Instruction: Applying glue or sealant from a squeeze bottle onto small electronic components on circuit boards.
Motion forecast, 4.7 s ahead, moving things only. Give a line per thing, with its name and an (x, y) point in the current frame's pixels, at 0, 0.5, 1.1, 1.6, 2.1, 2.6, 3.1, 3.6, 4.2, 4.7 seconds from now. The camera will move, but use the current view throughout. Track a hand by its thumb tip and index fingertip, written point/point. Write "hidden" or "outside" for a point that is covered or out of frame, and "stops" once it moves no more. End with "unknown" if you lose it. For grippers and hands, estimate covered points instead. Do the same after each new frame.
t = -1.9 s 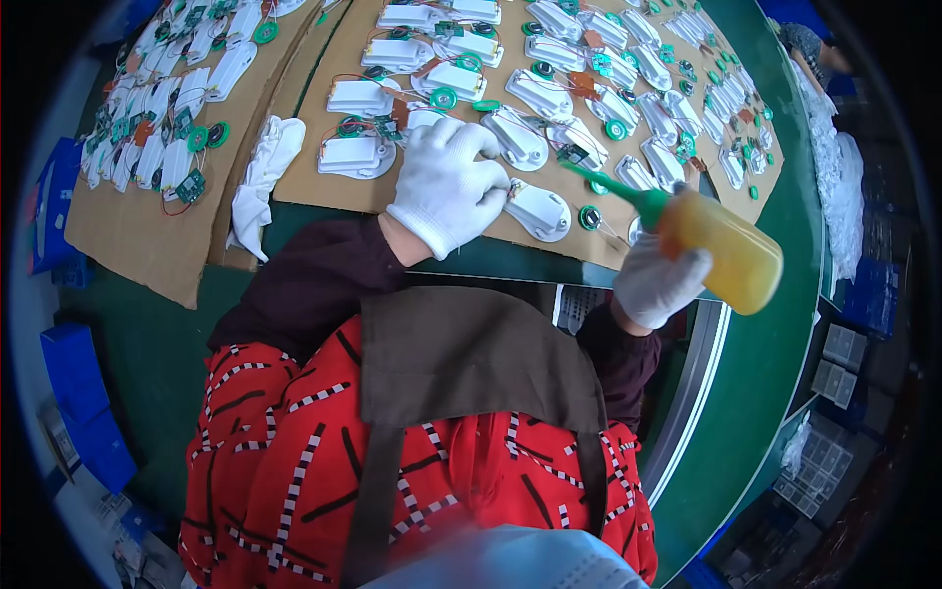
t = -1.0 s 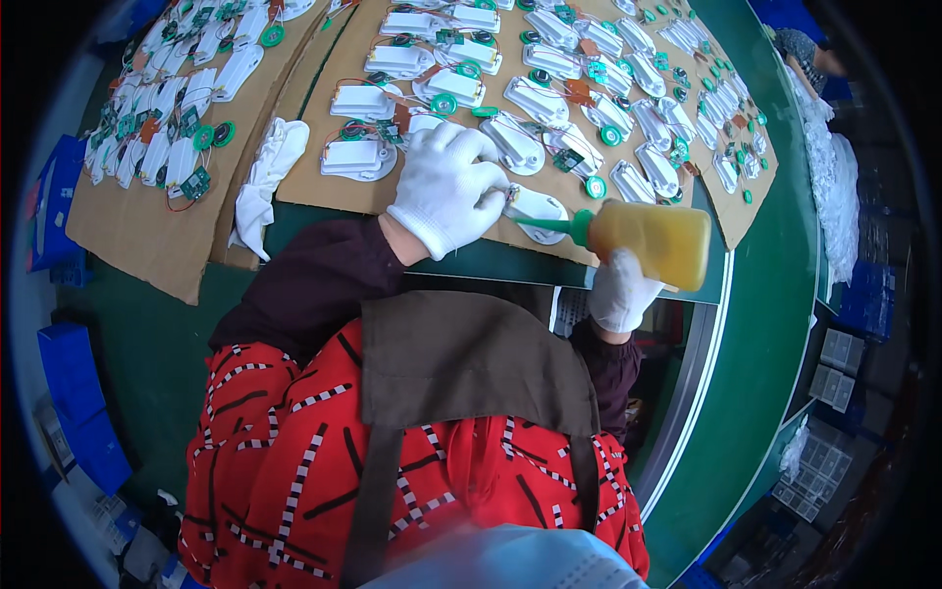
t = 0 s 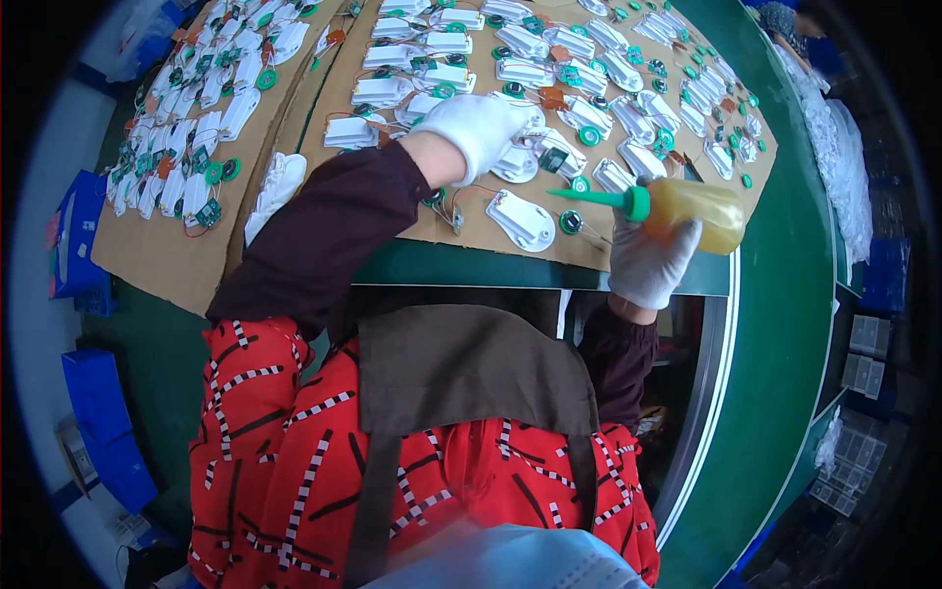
yellow glue squeeze bottle with green nozzle: (687, 212) (661, 197) (660, 197) (621, 161) (647, 180) (629, 164) (608, 152) (591, 165) (608, 156) (607, 166)
left hand: (500, 138)/(496, 134) (525, 165)/(512, 146) (508, 145)/(518, 123) (488, 150)/(508, 126) (496, 157)/(511, 127) (497, 155)/(496, 141) (489, 149)/(496, 136) stops
right hand: (699, 226)/(674, 183) (657, 196)/(666, 168) (653, 196)/(666, 167) (585, 166)/(616, 136) (624, 178)/(650, 152) (587, 170)/(622, 140) (557, 163)/(592, 132) (537, 184)/(559, 152) (564, 166)/(603, 132) (561, 179)/(592, 147)

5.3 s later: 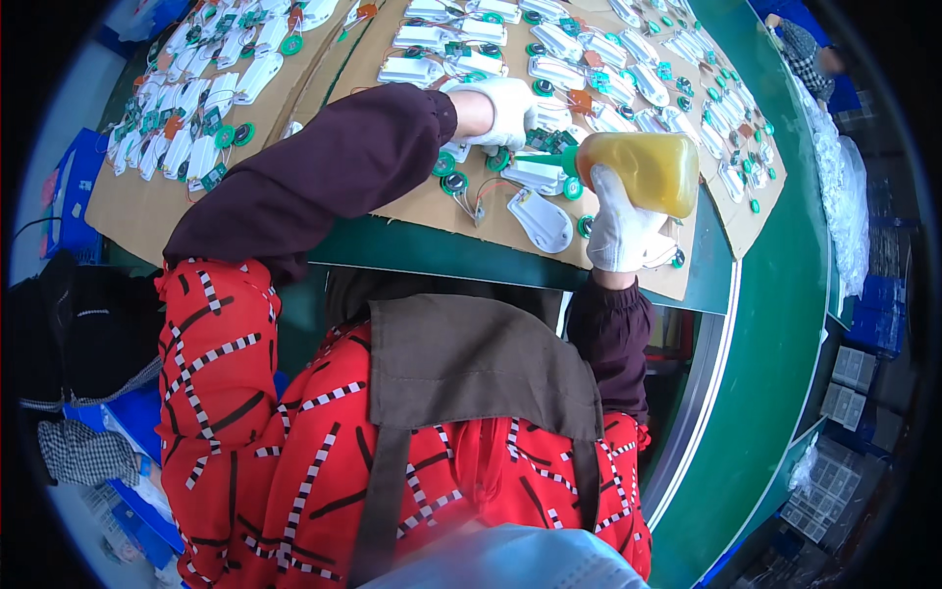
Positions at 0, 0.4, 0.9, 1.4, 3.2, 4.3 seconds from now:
yellow glue squeeze bottle with green nozzle: (636, 171) (624, 178) (628, 190) (632, 187) (779, 191) (760, 155)
left hand: (513, 142)/(521, 129) (514, 142)/(525, 132) (516, 144)/(525, 134) (512, 145)/(521, 134) (427, 118)/(421, 112) (442, 119)/(422, 118)
right hand: (593, 172)/(627, 149) (567, 186)/(598, 157) (573, 194)/(597, 167) (587, 195)/(614, 167) (791, 207)/(770, 163) (757, 156)/(755, 138)

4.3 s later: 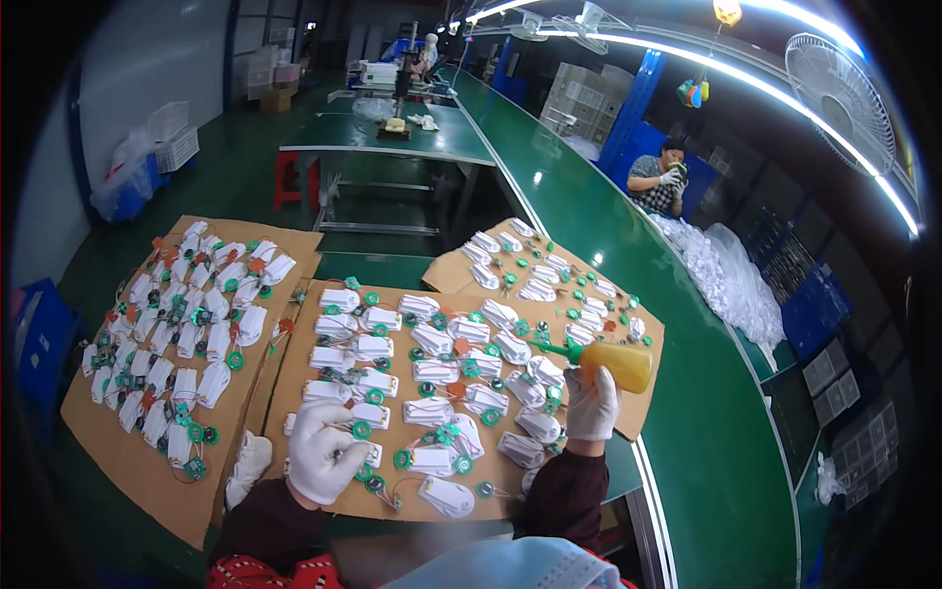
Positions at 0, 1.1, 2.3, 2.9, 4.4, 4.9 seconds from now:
yellow glue squeeze bottle with green nozzle: (614, 365) (634, 377) (649, 360) (614, 439) (546, 426) (562, 436)
left hand: (360, 445)/(346, 449) (382, 476)/(366, 473) (387, 462)/(375, 460) (427, 413)/(427, 406) (421, 383)/(426, 377) (413, 390)/(415, 382)
right hand: (609, 371)/(607, 353) (628, 385)/(631, 361) (657, 371)/(632, 341) (612, 442)/(613, 414) (533, 431)/(543, 406) (550, 442)/(560, 415)

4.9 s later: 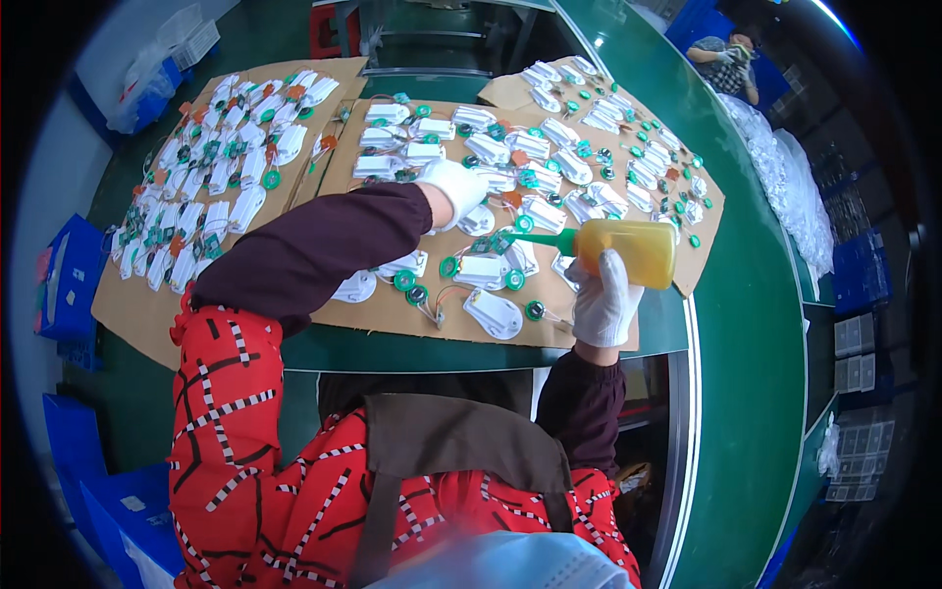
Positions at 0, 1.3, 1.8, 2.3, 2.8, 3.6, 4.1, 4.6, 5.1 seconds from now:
yellow glue squeeze bottle with green nozzle: (623, 250) (541, 178) (534, 178) (545, 180) (552, 179) (535, 168) (544, 173) (537, 174) (533, 180)
left hand: (460, 198)/(463, 190) (460, 191)/(463, 185) (459, 191)/(464, 185) (463, 191)/(466, 185) (462, 192)/(465, 187) (453, 192)/(451, 185) (444, 189)/(438, 185) stops
right hand: (610, 252)/(621, 228) (511, 186)/(531, 167) (504, 188)/(523, 168) (521, 184)/(539, 168) (530, 178)/(545, 168) (511, 173)/(525, 160) (520, 174)/(535, 164) (515, 177)/(528, 166) (501, 186)/(522, 168)

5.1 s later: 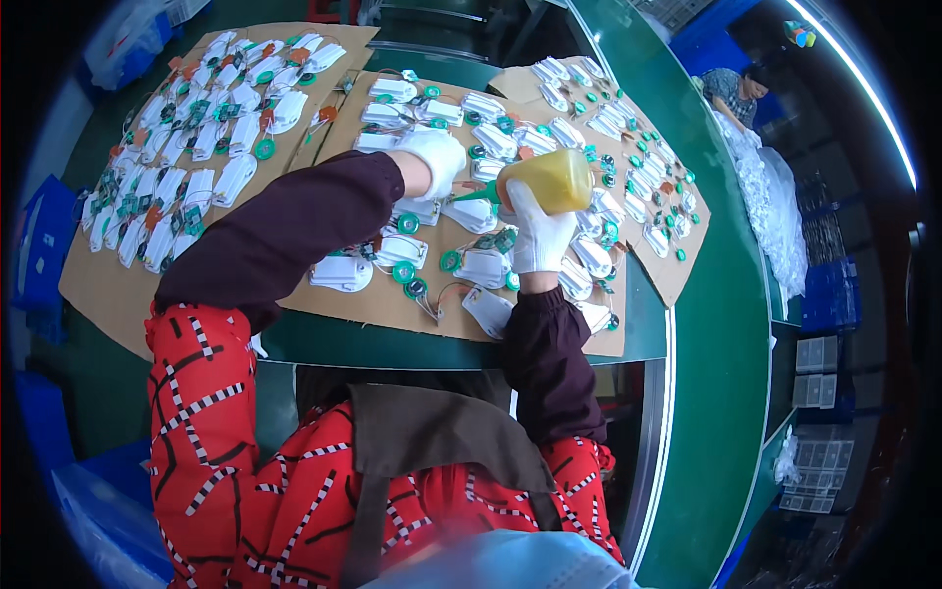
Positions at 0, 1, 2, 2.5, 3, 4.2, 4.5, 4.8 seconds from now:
yellow glue squeeze bottle with green nozzle: (545, 183) (546, 188) (537, 190) (621, 212) (655, 281) (640, 198) (638, 201) (646, 210)
left hand: (443, 180)/(437, 175) (442, 186)/(439, 182) (441, 190)/(439, 186) (438, 197)/(441, 189) (457, 161)/(465, 147) (483, 172)/(492, 162) (487, 167)/(494, 162) (483, 164)/(494, 160)
right hand: (513, 184)/(533, 168) (525, 191)/(533, 179) (517, 192)/(527, 180) (640, 225)/(595, 194) (667, 292)/(633, 259) (632, 207)/(628, 188) (633, 206)/(626, 188) (640, 213)/(633, 195)

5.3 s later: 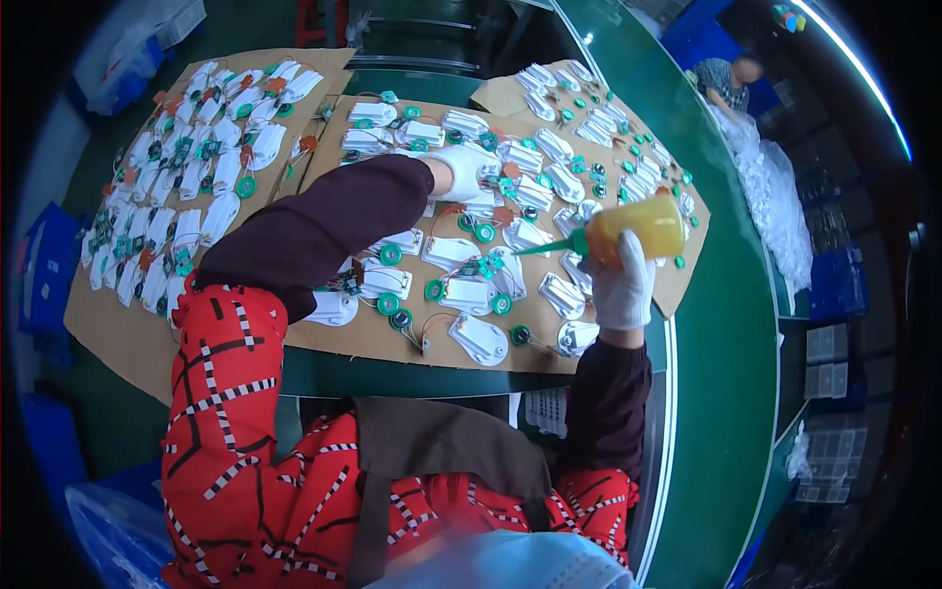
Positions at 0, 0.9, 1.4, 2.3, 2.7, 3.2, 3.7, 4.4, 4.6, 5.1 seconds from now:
yellow glue squeeze bottle with green nozzle: (633, 231) (556, 168) (538, 159) (546, 163) (543, 170) (574, 179) (728, 253) (702, 263) (698, 272) (697, 242)
left hand: (487, 197)/(484, 181) (458, 181)/(459, 177) (455, 184)/(458, 178) (458, 183)/(459, 179) (455, 184)/(457, 182) (457, 181)/(461, 177) (451, 134)/(459, 135) (478, 156)/(468, 138) (475, 168)/(468, 149) (487, 153)/(486, 136)
right hand: (627, 235)/(622, 214) (528, 176)/(539, 162) (506, 173)/(526, 153) (517, 173)/(528, 159) (515, 181)/(523, 168) (548, 185)/(559, 170) (727, 257)/(713, 226) (702, 262)/(692, 242) (699, 271)/(690, 250) (694, 243)/(683, 221)

